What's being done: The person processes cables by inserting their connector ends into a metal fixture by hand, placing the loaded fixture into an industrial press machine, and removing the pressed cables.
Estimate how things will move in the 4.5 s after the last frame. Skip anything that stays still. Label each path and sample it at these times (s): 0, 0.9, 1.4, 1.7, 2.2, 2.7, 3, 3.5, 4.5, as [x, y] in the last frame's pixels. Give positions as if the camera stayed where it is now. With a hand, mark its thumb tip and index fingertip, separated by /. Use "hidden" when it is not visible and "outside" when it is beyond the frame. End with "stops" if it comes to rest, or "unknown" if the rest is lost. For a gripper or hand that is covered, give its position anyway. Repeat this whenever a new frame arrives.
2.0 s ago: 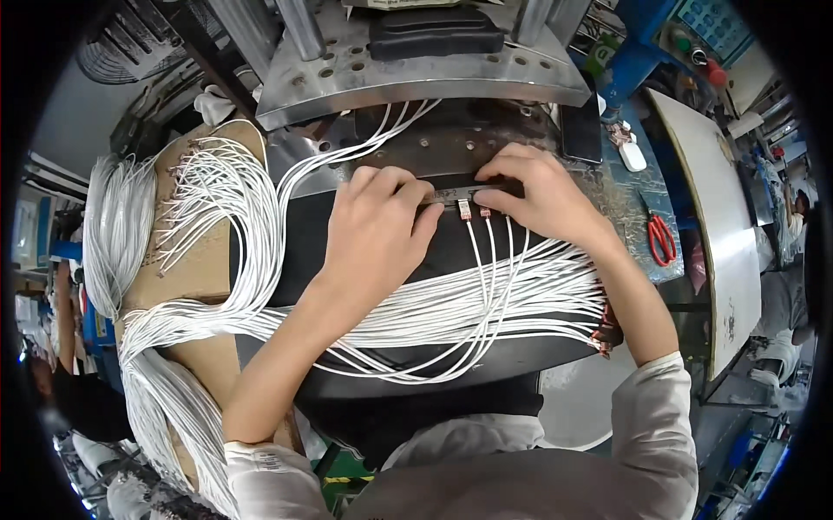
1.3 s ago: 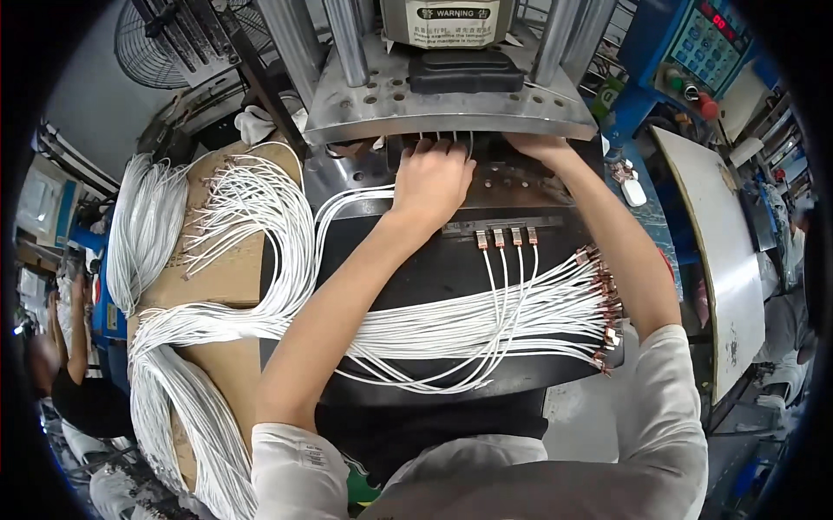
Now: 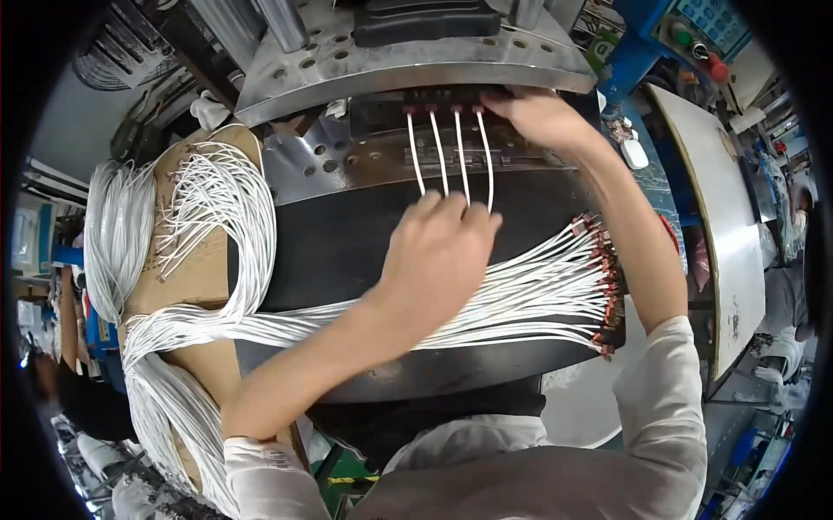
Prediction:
bunch of four white cables: [456, 195] [426, 213] [299, 176] stops
left hand: [503, 236]/[472, 231] [457, 147]/[429, 139] [403, 442]/[403, 439] [352, 392]/[348, 377] [354, 394]/[361, 381] [434, 261]/[450, 237] [376, 253]/[374, 223] [410, 305]/[406, 292] [405, 261]/[400, 252]
right hand: [482, 95]/[474, 85] [451, 74]/[456, 51] [523, 427]/[512, 408] [562, 372]/[535, 356] [557, 360]/[526, 347] [477, 221]/[472, 191] [488, 220]/[481, 203] [491, 220]/[486, 206] [518, 268]/[507, 243]

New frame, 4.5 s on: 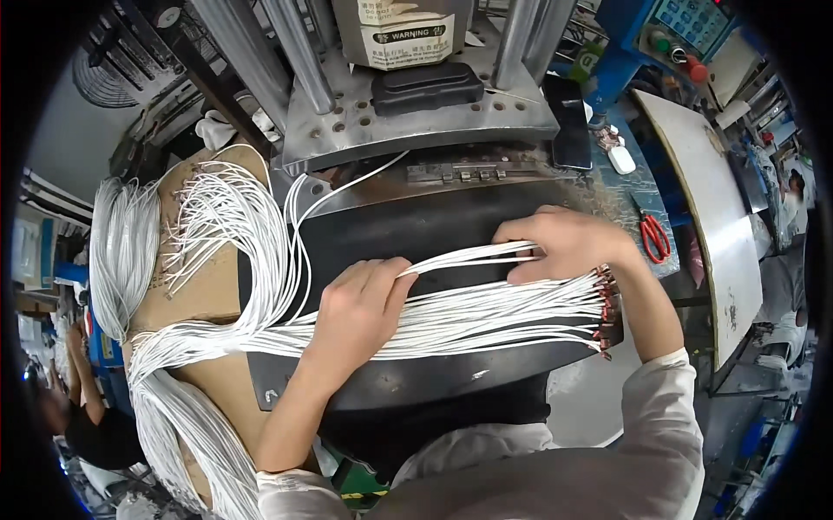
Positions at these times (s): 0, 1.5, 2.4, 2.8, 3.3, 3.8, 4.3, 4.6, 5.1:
metal fixture bar: [466, 173] [456, 176] [460, 196] [454, 210] [464, 214] [464, 209] [475, 205] stops
bunch of four white cables: [303, 195] [303, 195] [303, 195] [303, 195] [303, 195] [303, 195] [320, 178] [322, 183] [253, 175]
bunch of four white cables: [456, 257] [464, 317] [479, 316] [481, 315] [491, 315] [505, 291] [499, 285] stops
left hand: [409, 274]/[403, 266] [483, 266]/[478, 252] [482, 268]/[476, 266] [484, 260]/[479, 260] [484, 267]/[484, 265] [468, 271]/[459, 258] [414, 154]/[414, 130] [430, 152]/[424, 145] [215, 236]/[195, 212]
right hand: [514, 275]/[502, 252] [486, 192]/[474, 203] [487, 236]/[479, 216] [486, 244]/[476, 220] [491, 240]/[483, 216] [488, 212]/[476, 188] [464, 91]/[464, 76] [463, 93]/[463, 78] [483, 155]/[486, 142]

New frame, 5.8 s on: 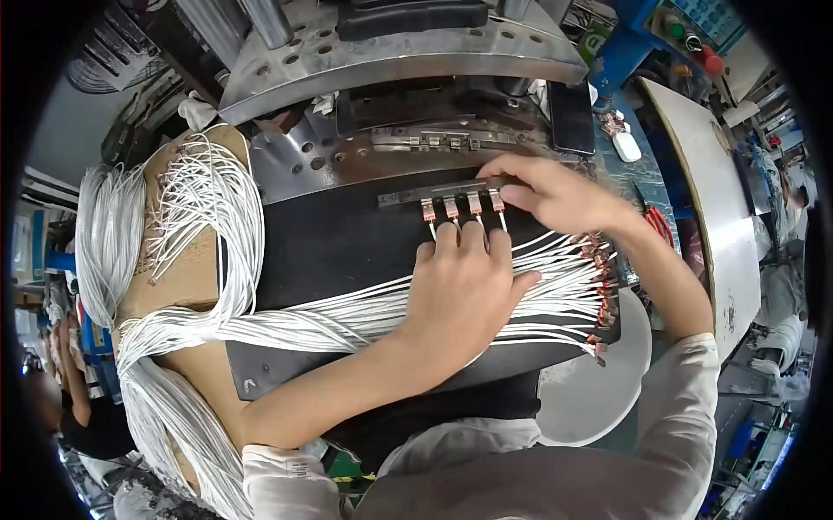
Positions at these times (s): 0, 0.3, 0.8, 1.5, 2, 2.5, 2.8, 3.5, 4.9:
bunch of four white cables: [469, 240] [421, 130] [412, 213] [287, 174] stops
left hand: [523, 284]/[492, 260] [461, 155]/[439, 156] [454, 137]/[426, 138] [393, 507]/[430, 445] [346, 399]/[347, 382] [395, 434]/[400, 426] [423, 284]/[427, 252] [359, 290]/[351, 269] [292, 220]/[309, 224]
right hand: [508, 186]/[495, 175] [472, 67]/[468, 55] [470, 68]/[473, 42] [559, 472]/[510, 462] [555, 366]/[530, 349] [473, 421]/[460, 403] [500, 396]/[461, 332] [566, 313]/[559, 236] [490, 200]/[493, 200]

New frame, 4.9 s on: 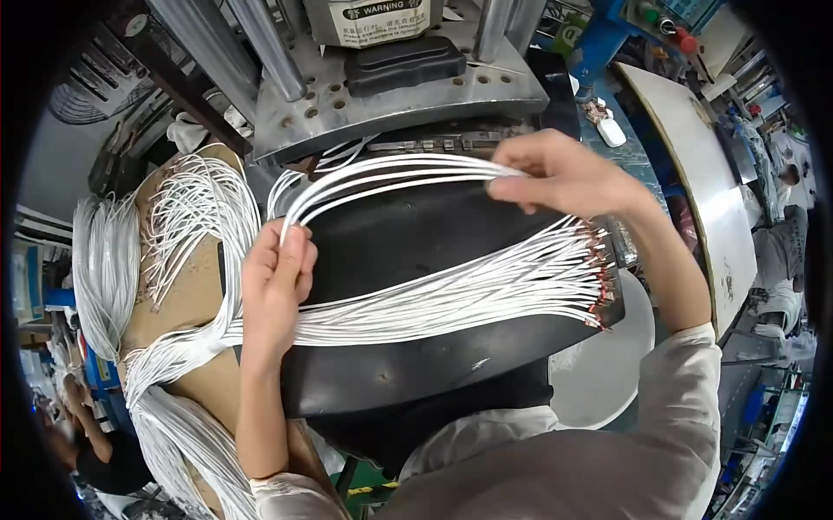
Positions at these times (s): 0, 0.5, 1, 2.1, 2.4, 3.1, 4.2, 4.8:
metal fixture bar: [445, 143] [445, 143] [430, 147] [443, 167] [446, 169] [447, 180] [465, 183] [465, 183]
bunch of four white cables: [284, 186] [284, 186] [284, 186] [284, 186] [284, 186] [284, 186] [284, 186] [309, 174]
bunch of four white cables: [397, 172] [528, 257] [440, 305] [454, 297] [460, 296] [473, 297] [487, 269] [487, 269]
left hand: [297, 230]/[314, 233] [586, 234]/[586, 254] [455, 232]/[462, 221] [464, 241]/[463, 231] [456, 229]/[458, 225] [457, 225]/[463, 229] [418, 182]/[408, 160] [429, 121]/[421, 126]
right hand: [492, 194]/[494, 193] [569, 194]/[563, 202] [468, 158]/[478, 121] [479, 179]/[462, 186] [473, 199]/[460, 193] [476, 216]/[464, 194] [451, 123]/[445, 101] [451, 75]/[453, 60]

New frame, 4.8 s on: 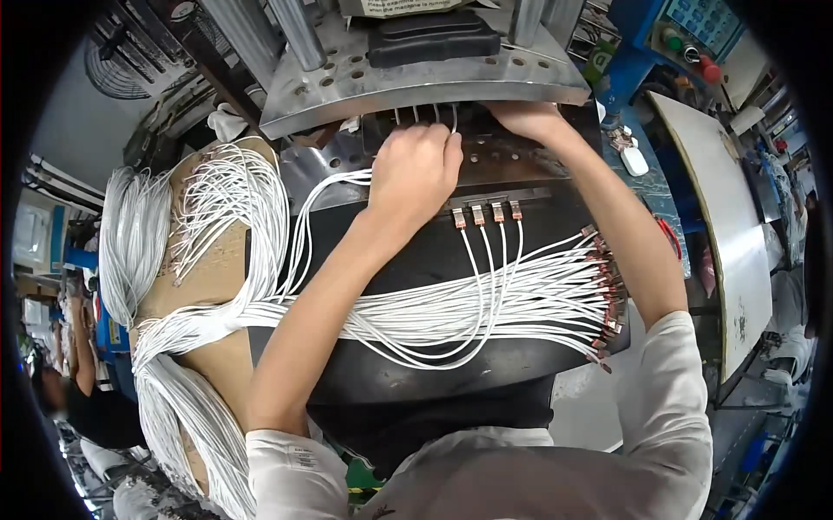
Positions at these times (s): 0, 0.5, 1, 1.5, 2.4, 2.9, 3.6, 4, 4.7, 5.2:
metal fixture bar: [482, 199] [482, 199] [453, 207] hidden hidden hidden hidden hidden hidden hidden
bunch of four white cables: [338, 179] [261, 168] hidden hidden hidden hidden hidden hidden hidden hidden
bunch of four white cables: [496, 286] [496, 286] [475, 252] [428, 227] [320, 193] stops
bunch of four white cables: hidden hidden hidden hidden hidden hidden hidden hidden [405, 271] [447, 259]
left hand: [453, 141]/[445, 145] [311, 231]/[285, 197] [520, 293]/[493, 274] [444, 160]/[431, 164] [382, 517]/[435, 472] [364, 405]/[371, 391] [470, 317]/[478, 290] [390, 302]/[394, 258] [366, 297]/[355, 282] [395, 278]/[388, 263]
right hand: [479, 98]/[482, 83] [500, 173]/[498, 164] [512, 200]/[498, 186] [483, 81]/[483, 68] [561, 485]/[509, 478] [568, 376]/[547, 365] [522, 456]/[484, 429] [514, 324]/[506, 259] [484, 319]/[486, 294] [493, 273]/[485, 242]

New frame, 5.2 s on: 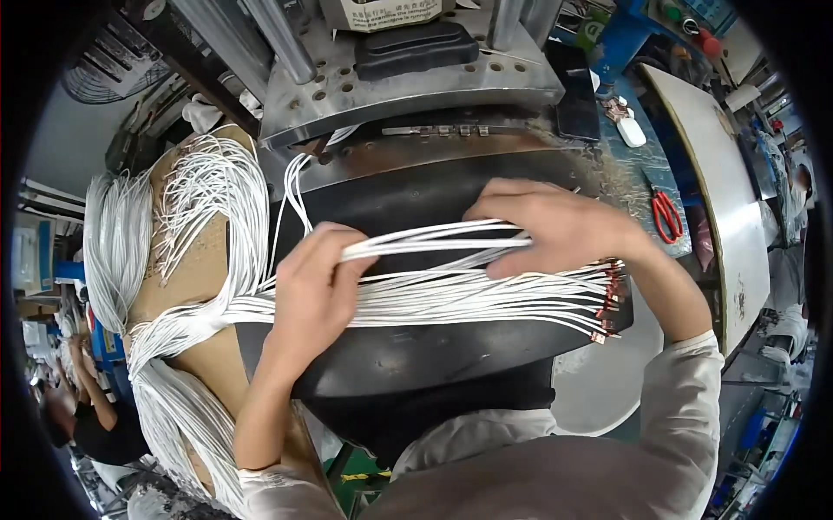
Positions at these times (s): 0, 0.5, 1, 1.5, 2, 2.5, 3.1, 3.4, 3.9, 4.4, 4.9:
metal fixture bar: [445, 130] [445, 130] [442, 130] [446, 144] [448, 145] [453, 164] [463, 177] [462, 190] [473, 176] stops
bunch of four white cables: [294, 179] [294, 179] [294, 179] [294, 179] [294, 179] [294, 179] [294, 179] [294, 179] [300, 159] [315, 159] [242, 151]
bunch of four white cables: [436, 238] [549, 261] [442, 304] [459, 290] [466, 289] [471, 291] [488, 285] [489, 286] [498, 262] stops
left hand: [381, 262]/[373, 247] [562, 287]/[557, 304] [467, 229]/[479, 222] [476, 243]/[479, 231] [478, 232]/[475, 225] [480, 240]/[477, 236] [473, 241]/[474, 230] [470, 235]/[475, 224] [418, 144]/[417, 119] [424, 123]/[425, 109] [169, 198]/[161, 186]
right hand: [488, 251]/[477, 218] [619, 164]/[597, 169] [475, 149]/[477, 111] [486, 169]/[479, 182] [485, 161]/[473, 177] [483, 205]/[474, 187] [490, 212]/[483, 188] [487, 215]/[479, 190] [465, 100]/[461, 71] [460, 58]/[459, 45] [456, 122]/[456, 108]

